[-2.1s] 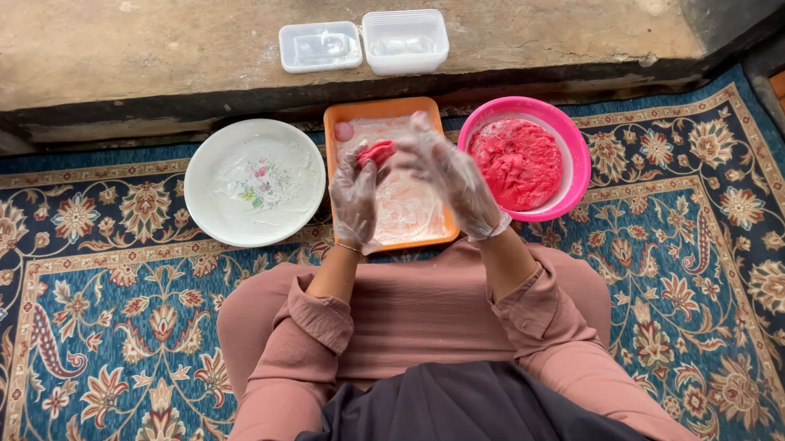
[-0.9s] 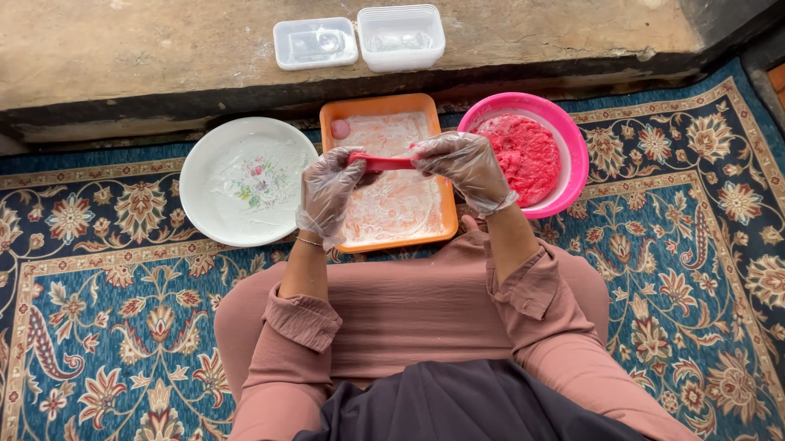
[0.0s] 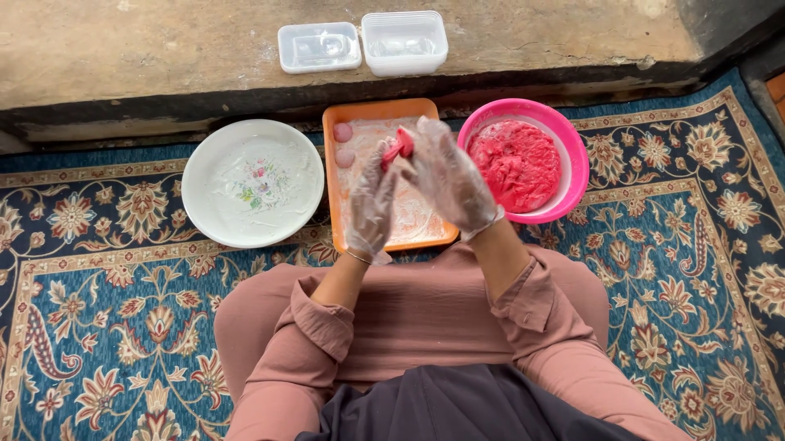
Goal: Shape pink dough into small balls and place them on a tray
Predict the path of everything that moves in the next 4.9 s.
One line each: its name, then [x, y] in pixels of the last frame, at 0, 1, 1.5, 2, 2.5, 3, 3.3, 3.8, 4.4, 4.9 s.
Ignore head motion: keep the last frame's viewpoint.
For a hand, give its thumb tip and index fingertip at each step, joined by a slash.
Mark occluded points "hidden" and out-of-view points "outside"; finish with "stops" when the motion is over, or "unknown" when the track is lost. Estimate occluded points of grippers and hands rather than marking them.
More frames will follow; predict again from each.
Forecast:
small piece of pink dough: [396, 147] [389, 171] [393, 170] [397, 163] [396, 140] [372, 156] [386, 162] [392, 171] [390, 165] [392, 144]
left hand: [389, 167]/[385, 144] [404, 176]/[397, 154] [386, 166]/[381, 159] [370, 161]/[365, 155] [352, 147]/[363, 143] [379, 153]/[372, 144] [385, 160]/[380, 142] [397, 169]/[393, 160] [368, 158]/[369, 155] [341, 138]/[347, 138]
right hand: [451, 125]/[407, 120] [396, 184]/[391, 158] [407, 177]/[410, 160] [435, 163]/[433, 149] [443, 134]/[443, 129] [389, 220]/[377, 190] [389, 170]/[406, 123] [404, 175]/[404, 163] [422, 163]/[430, 152] [437, 130]/[434, 131]

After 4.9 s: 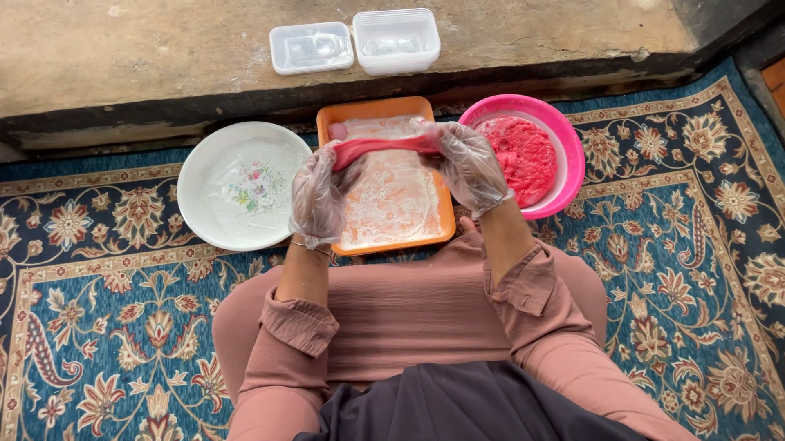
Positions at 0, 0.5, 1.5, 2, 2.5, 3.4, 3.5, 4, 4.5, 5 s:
small piece of pink dough: [384, 145] [378, 147] [387, 167] [381, 162] [380, 155] [370, 159] [384, 163] [384, 171] [384, 164] [387, 149]
left hand: [332, 140]/[339, 140] [393, 164]/[374, 133] [381, 164]/[388, 154] [353, 155]/[360, 153] [340, 152]/[348, 153] [358, 156]/[363, 140] [373, 163]/[379, 148] [382, 166]/[377, 154] [361, 161]/[358, 152] [350, 153]/[354, 149]
right hand: [429, 130]/[426, 131] [384, 189]/[378, 160] [395, 162]/[400, 146] [409, 154]/[415, 142] [418, 143]/[421, 139] [397, 161]/[411, 114] [379, 186]/[392, 131] [395, 182]/[398, 161] [415, 161]/[420, 147] [431, 133]/[429, 132]

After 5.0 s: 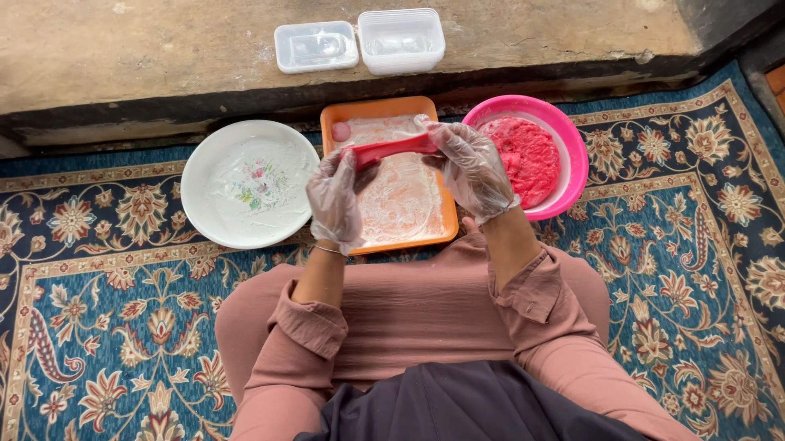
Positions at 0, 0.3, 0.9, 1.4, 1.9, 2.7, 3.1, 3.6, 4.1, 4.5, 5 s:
small piece of pink dough: [391, 148] [383, 145] [373, 159] [382, 167] [375, 176] [339, 187] [347, 202] [344, 190] [348, 147] [366, 149] [387, 168]
left hand: [354, 152]/[358, 148] [394, 163]/[389, 139] [371, 158]/[366, 141] [388, 160]/[387, 150] [273, 134]/[262, 130] [275, 137]/[260, 129] [277, 139]/[261, 131] [296, 143]/[280, 135] [368, 149]/[353, 138] [363, 150]/[361, 145] [397, 162]/[382, 152]
right hand: [436, 133]/[433, 132] [406, 152]/[393, 124] [414, 154]/[421, 115] [386, 167]/[391, 152] [374, 167]/[375, 163] [339, 189]/[336, 190] [341, 216]/[341, 205] [342, 195]/[345, 187] [357, 152]/[357, 132] [388, 153]/[387, 111] [383, 182]/[388, 133]

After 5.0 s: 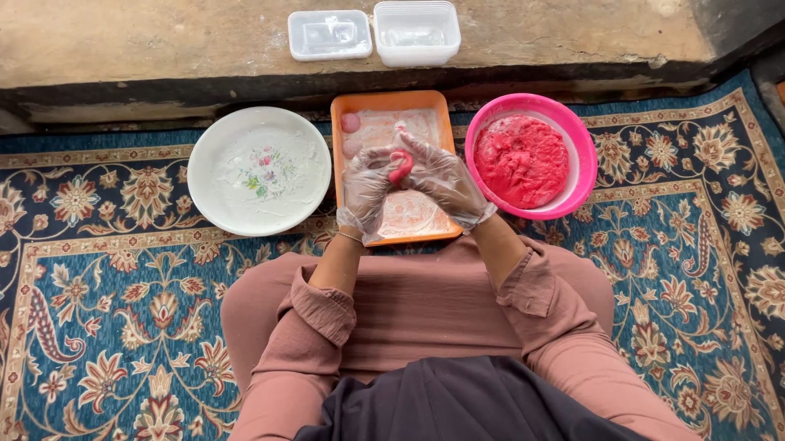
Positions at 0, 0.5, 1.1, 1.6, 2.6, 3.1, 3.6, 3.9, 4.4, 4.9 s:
left hand: [410, 159]/[395, 148] [407, 159]/[397, 147] [412, 166]/[402, 151] [388, 151]/[385, 145] [414, 164]/[390, 133] [400, 171]/[391, 143] [411, 176]/[409, 154] [405, 175]/[403, 142] [384, 167]/[400, 143] [386, 154]/[380, 136]
right hand: [397, 179]/[404, 130] [405, 172]/[412, 139] [420, 166]/[424, 145] [388, 176]/[381, 161] [413, 158]/[423, 125] [392, 168]/[396, 161] [400, 165]/[412, 110] [405, 165]/[399, 153] [398, 176]/[396, 159] [406, 179]/[397, 153]

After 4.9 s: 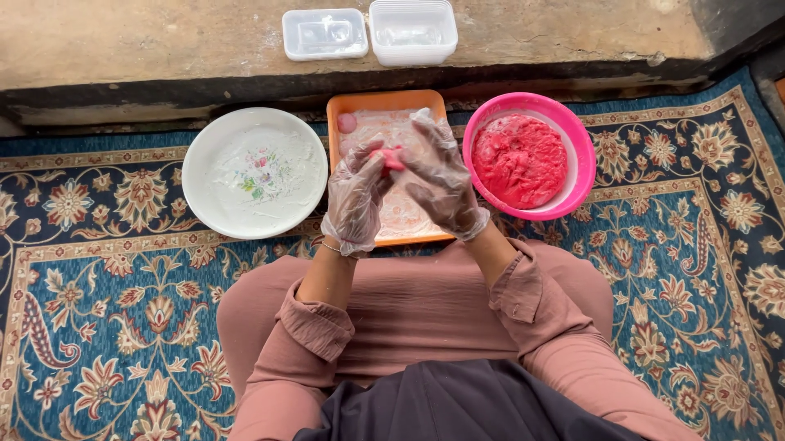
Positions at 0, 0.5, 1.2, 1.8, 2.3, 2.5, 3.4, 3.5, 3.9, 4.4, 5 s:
small piece of pink dough: [390, 159] [395, 157] [397, 165] [407, 155] [396, 157] [400, 163] [400, 164] [411, 157] [385, 166] [388, 172] [389, 172]
left hand: [384, 154]/[379, 135] [401, 167]/[388, 137] [402, 164]/[386, 130] [385, 149]/[396, 138] [385, 155]/[386, 141] [402, 164]/[397, 144] [383, 151]/[388, 132] [374, 152]/[408, 163] [370, 154]/[375, 136] [390, 143]/[393, 154] [370, 141]/[386, 132]
right hand: [405, 179]/[396, 152] [406, 163]/[412, 157] [403, 175]/[402, 142] [406, 151]/[412, 148] [395, 175]/[410, 156] [405, 163]/[410, 164] [385, 176]/[386, 149] [399, 163]/[408, 136] [421, 151]/[419, 130] [386, 173]/[384, 164] [393, 172]/[395, 151]

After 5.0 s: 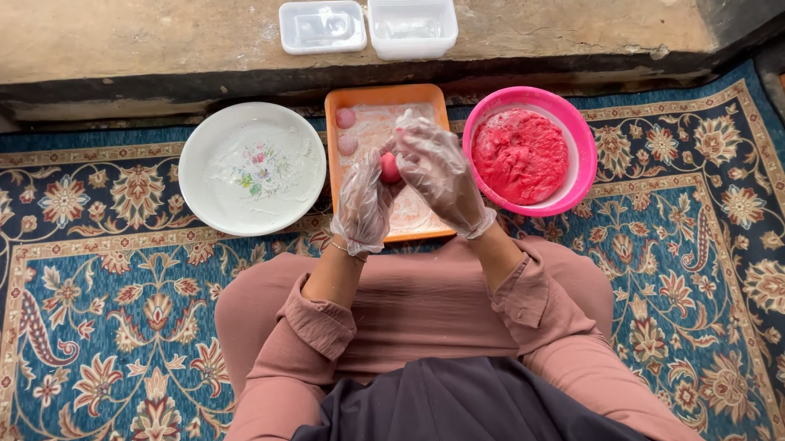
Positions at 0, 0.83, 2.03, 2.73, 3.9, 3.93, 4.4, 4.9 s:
small piece of pink dough: [390, 168] [381, 185] [369, 199] [392, 181] [231, 151] [232, 151] [241, 155] [261, 160]
left hand: [371, 135]/[387, 127] [369, 149]/[373, 120] [336, 147]/[306, 146] [274, 137]/[310, 111] [204, 142]/[204, 131] [206, 142]/[207, 131] [217, 146]/[218, 136] [240, 140]/[243, 141]
right hand: [395, 167]/[397, 146] [412, 161]/[389, 141] [363, 189]/[354, 180] [395, 173]/[392, 158] [313, 187]/[303, 159] [307, 188]/[298, 157] [294, 160]/[299, 159] [305, 162]/[305, 151]

